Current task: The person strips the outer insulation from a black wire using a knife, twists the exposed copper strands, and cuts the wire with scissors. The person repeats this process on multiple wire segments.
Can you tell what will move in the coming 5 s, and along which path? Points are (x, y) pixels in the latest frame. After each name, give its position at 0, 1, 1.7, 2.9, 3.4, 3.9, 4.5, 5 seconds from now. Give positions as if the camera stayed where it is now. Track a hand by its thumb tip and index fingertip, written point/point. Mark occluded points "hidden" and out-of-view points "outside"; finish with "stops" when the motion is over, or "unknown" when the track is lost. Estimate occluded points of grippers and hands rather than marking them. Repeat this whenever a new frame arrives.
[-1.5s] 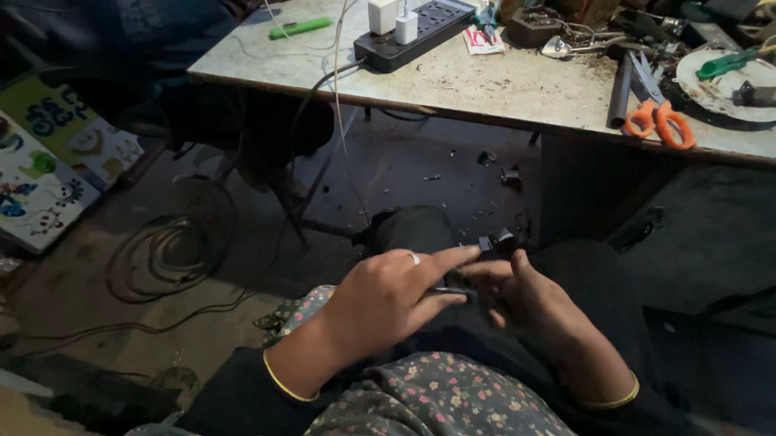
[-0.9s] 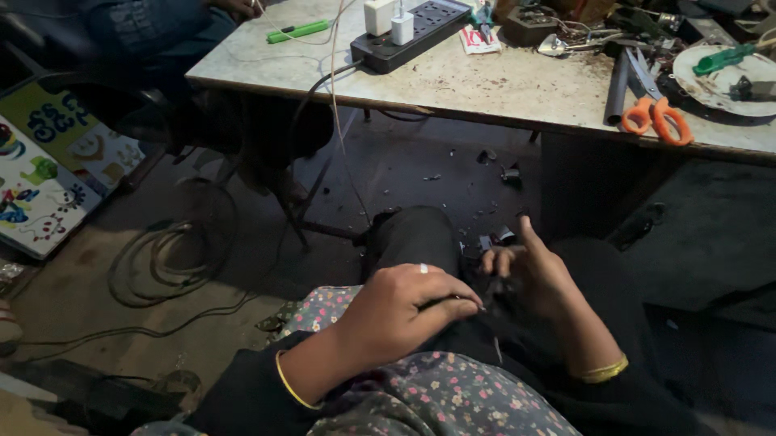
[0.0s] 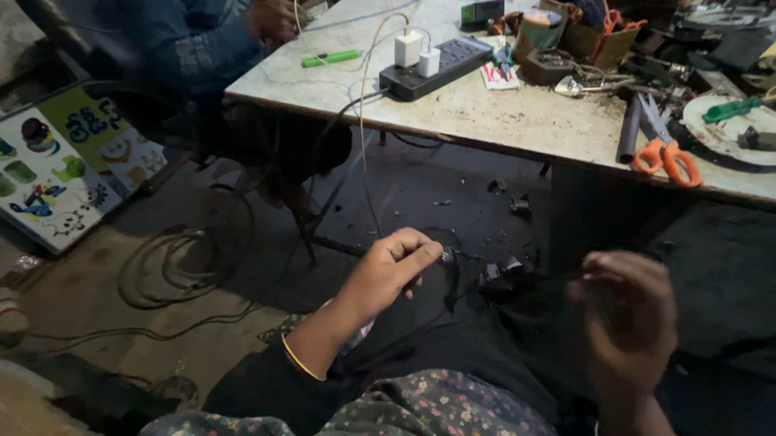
black wire: (447, 264) (504, 318) hidden (488, 322) (494, 311) (511, 291) (501, 271) (522, 290)
piece of black tape: hidden (539, 297) (554, 341) (504, 346) (539, 373) (662, 381) (630, 380) (690, 337)
left hand: (435, 251)/(440, 256) (501, 366)/(500, 349) (510, 393)/(526, 395) (486, 314)/(488, 319) (494, 304)/(496, 308) (492, 342)/(482, 250) (529, 363)/(505, 259) (525, 377)/(538, 293)
right hand: (578, 294)/(603, 261) (530, 293)/(527, 252) (529, 366)/(459, 310) (492, 377)/(523, 386) (536, 401)/(579, 398) (620, 341)/(607, 327) (591, 342)/(577, 327) (659, 296)/(617, 295)

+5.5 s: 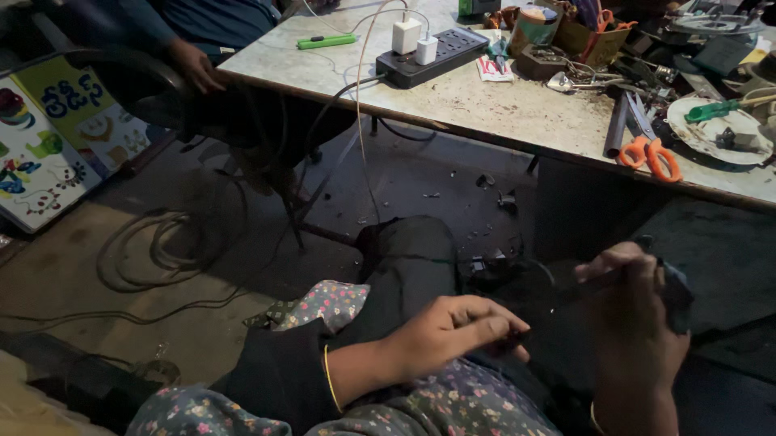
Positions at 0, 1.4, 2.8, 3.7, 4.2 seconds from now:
black wire: (533, 271) (484, 277) (470, 249) (453, 244) (461, 195)
piece of black tape: (673, 296) (632, 298) (530, 304) (533, 284) hidden
left hand: (504, 325)/(528, 331) (501, 315)/(511, 296) (496, 326)/(475, 217) (474, 281)/(452, 212) (407, 182)/(444, 154)
right hand: (644, 276)/(607, 264) (613, 269)/(577, 267) (498, 326)/(508, 278) (540, 296)/(541, 271) (453, 338)/(458, 278)

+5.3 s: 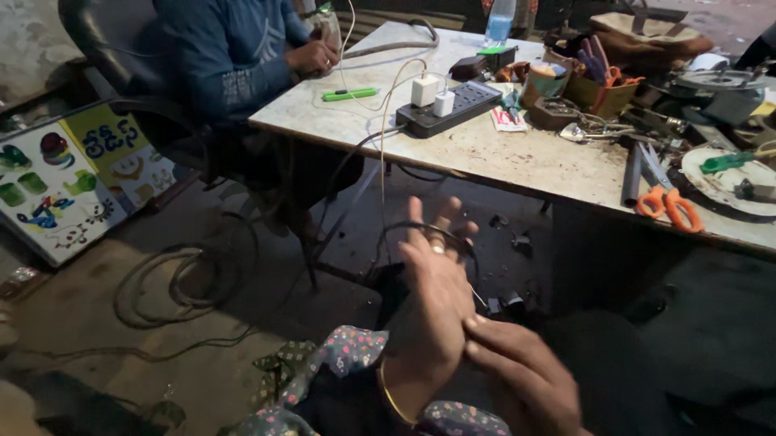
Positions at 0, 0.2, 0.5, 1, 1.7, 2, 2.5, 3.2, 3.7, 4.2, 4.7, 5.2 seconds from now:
black wire: (458, 240) (463, 240) (483, 247) (454, 245) (466, 253) (469, 249) (509, 272) (536, 332) (541, 321) (525, 335) (526, 319) (523, 306)
piece of black tape: hidden hidden hidden hidden (648, 365) (605, 190) (583, 167) stops
left hand: (391, 246)/(416, 192) (417, 251)/(433, 200) (453, 256)/(472, 204) (405, 270)/(428, 212) (425, 266)/(435, 211) (440, 259)/(445, 214) (504, 270)/(518, 244) (549, 344)/(559, 323) (540, 336)/(552, 319) (528, 349)/(535, 330) (519, 319)/(527, 313) (505, 296)/(513, 294)
right hand: (478, 372)/(472, 346) (513, 369)/(520, 364) (509, 368)/(505, 349) (476, 384)/(482, 330) (604, 365)/(612, 336) (585, 260)/(583, 217) (534, 329)/(529, 295) (574, 343)/(558, 331) (623, 312)/(588, 300) (549, 335)/(532, 332) (559, 322)/(546, 305) (531, 356)/(553, 312)

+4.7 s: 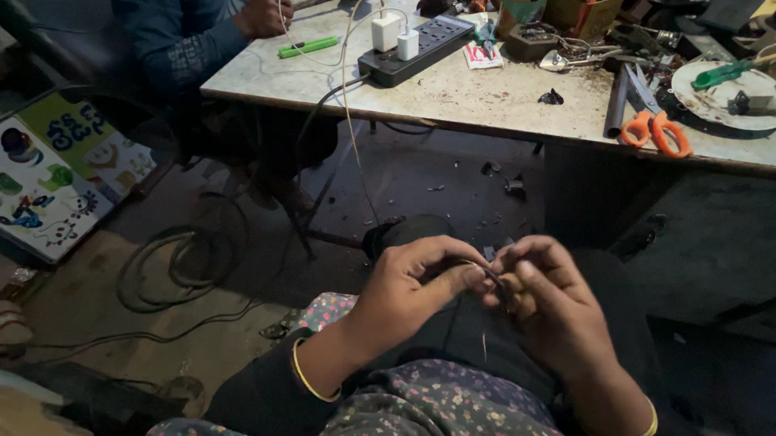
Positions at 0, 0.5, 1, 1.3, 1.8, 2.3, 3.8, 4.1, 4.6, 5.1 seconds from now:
black wire: (487, 271) (483, 258) (483, 260) (493, 274) (482, 279) (479, 285) (482, 297) (488, 295) (486, 298) (482, 286)
left hand: (474, 273)/(485, 265) (460, 250)/(470, 247) (456, 248)/(473, 251) (469, 264)/(483, 262) (462, 277)/(467, 266) (480, 297)/(479, 278) (461, 304)/(473, 292) (475, 311)/(470, 297) (490, 327)/(488, 288) (476, 295)/(468, 276)
right hand: (525, 270)/(512, 253) (496, 307)/(515, 260) (499, 317)/(522, 264) (505, 304)/(515, 274) (518, 296)/(525, 260) (518, 285)/(525, 267) (525, 276)/(526, 253) (507, 297)/(520, 271) (494, 311)/(495, 273) (509, 314)/(503, 272)

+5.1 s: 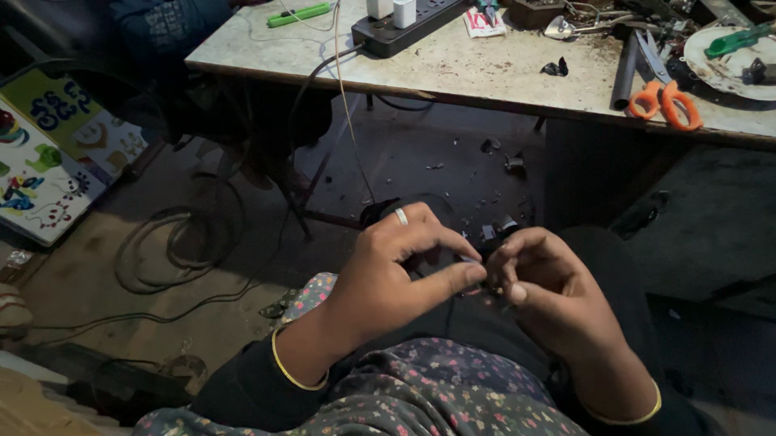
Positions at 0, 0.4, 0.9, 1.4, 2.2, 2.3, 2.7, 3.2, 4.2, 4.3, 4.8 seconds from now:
black wire: (483, 266) (465, 261) (468, 288) (461, 295) (468, 314) (470, 298) (457, 281) (465, 282) (482, 280) (481, 277) (480, 261)
left hand: (475, 276)/(467, 256) (452, 260)/(455, 245) (470, 315)/(470, 301) (467, 325)/(462, 308) (465, 344)/(465, 316) (457, 335)/(464, 310) (432, 294)/(473, 290) (436, 304)/(487, 286) (494, 361)/(485, 286) (500, 339)/(489, 279) (478, 283)/(493, 242)
right hand: (511, 294)/(505, 251) (503, 312)/(517, 263) (523, 296)/(537, 251) (509, 304)/(517, 267) (513, 298)/(515, 269) (513, 287)/(521, 256) (519, 295)/(504, 263) (510, 242)/(493, 233) (482, 292)/(511, 277) (487, 287)/(515, 270) (547, 249)/(524, 232)

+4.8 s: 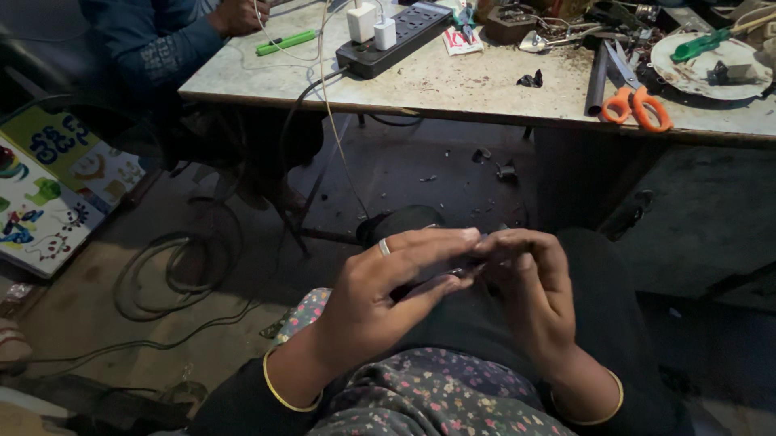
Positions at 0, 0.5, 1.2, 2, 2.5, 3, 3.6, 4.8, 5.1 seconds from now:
black wire: (461, 271) (472, 278) (452, 291) (461, 301) (462, 289) (470, 269) (451, 267) (482, 279) (467, 254)
left hand: (457, 293)/(468, 252) (450, 288)/(469, 270) (450, 312)/(430, 281) (448, 297)/(462, 268) (463, 303)/(469, 276) (446, 304)/(473, 283) (443, 257)/(440, 248) (446, 282)/(457, 256) (442, 263)/(441, 245)
right hand: (526, 256)/(503, 241) (485, 267)/(472, 256) (485, 309)/(491, 286) (479, 313)/(480, 295) (523, 269)/(511, 258) (485, 283)/(479, 276) (456, 298)/(498, 259) (509, 269)/(481, 261) (475, 314)/(496, 238)

